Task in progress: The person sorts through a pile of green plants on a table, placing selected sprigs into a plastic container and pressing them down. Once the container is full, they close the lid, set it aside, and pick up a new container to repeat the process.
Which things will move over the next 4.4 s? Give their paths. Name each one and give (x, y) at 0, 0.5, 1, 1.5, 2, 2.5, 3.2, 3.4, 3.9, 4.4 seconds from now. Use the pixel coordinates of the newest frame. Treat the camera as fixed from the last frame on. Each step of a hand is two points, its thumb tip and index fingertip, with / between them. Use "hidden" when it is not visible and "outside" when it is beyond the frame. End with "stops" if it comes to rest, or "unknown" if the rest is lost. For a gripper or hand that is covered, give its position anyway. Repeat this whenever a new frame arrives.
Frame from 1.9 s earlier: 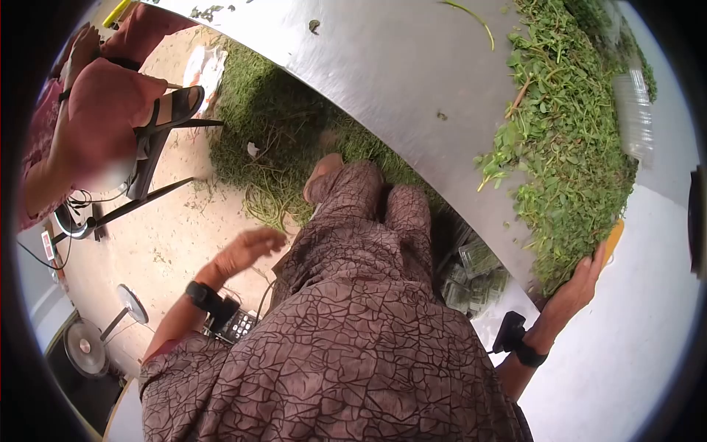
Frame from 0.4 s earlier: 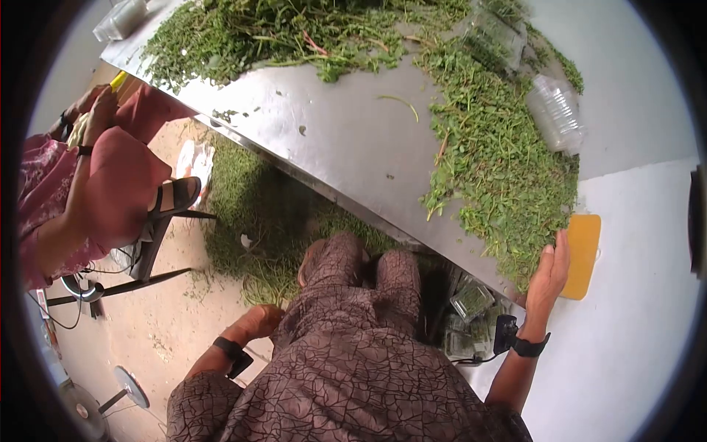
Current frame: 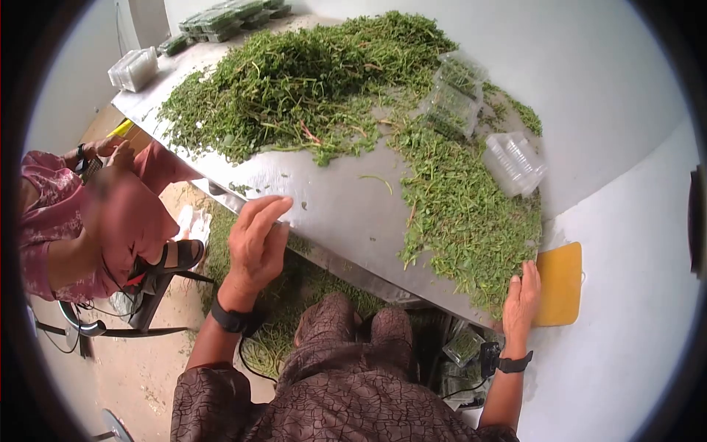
left hand: (283, 226)/(289, 202) (331, 187)/(318, 155) (330, 185)/(320, 159) (330, 181)/(323, 158) (328, 181)/(321, 159) (328, 182)/(321, 160) (328, 182)/(322, 163) (327, 182)/(323, 162) (319, 170)/(318, 153) (313, 164)/(312, 147)
right hand: (516, 280)/(524, 265) (515, 280)/(524, 265) (515, 277)/(523, 263) (516, 274)/(523, 261) (513, 272)/(522, 260) (512, 275)/(523, 261) (513, 276)/(523, 263) (515, 274)/(523, 263) (517, 275)/(527, 264) (559, 289)/(559, 273)

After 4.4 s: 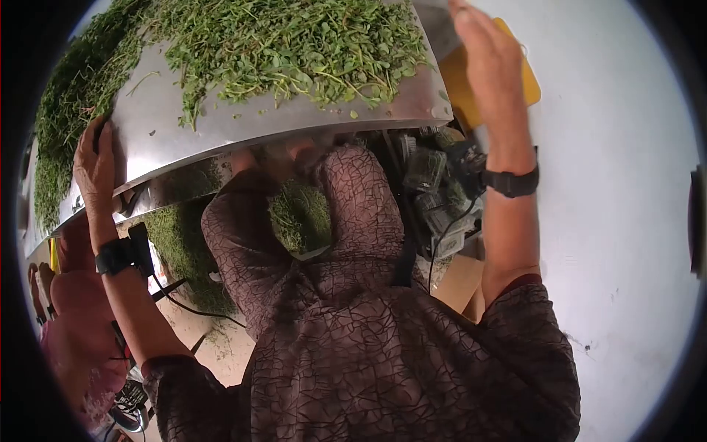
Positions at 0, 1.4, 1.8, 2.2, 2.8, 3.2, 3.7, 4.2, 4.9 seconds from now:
handful of green sprigs: hidden hidden (48, 126) (71, 100) outside (217, 34) (217, 34) (217, 34) hidden

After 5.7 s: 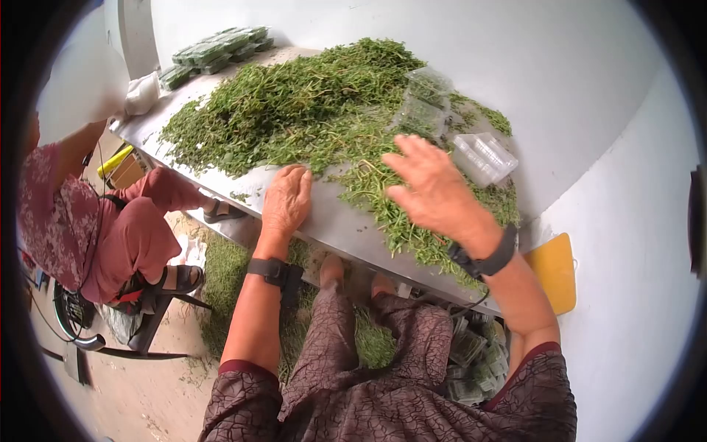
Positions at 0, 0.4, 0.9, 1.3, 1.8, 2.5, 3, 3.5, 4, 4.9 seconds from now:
clear plastic clamshell container: hidden hidden (488, 147) (483, 152) (479, 157) (479, 162) (478, 162) (484, 161) (502, 126) (326, 162)
handful of green sprigs: (389, 182) (393, 184) (408, 185) (408, 185) (408, 185) (408, 185) (408, 185) (408, 185) (408, 185) hidden
left hand: (307, 173)/(305, 172) (306, 178)/(306, 174) (305, 181)/(304, 176) (304, 182)/(303, 176) (304, 181)/(304, 176) (305, 183)/(305, 176) (305, 183)/(305, 175) (304, 183)/(305, 176) (303, 184)/(306, 177) (257, 167)/(272, 157)
right hand: (390, 190)/(389, 155) (395, 208)/(391, 205) (483, 164)/(485, 159) (483, 169)/(481, 169) (492, 170)/(481, 168) (496, 178)/(490, 176) (494, 173)/(496, 172) (501, 170)/(500, 168) (511, 141)/(516, 143) (360, 194)/(356, 186)

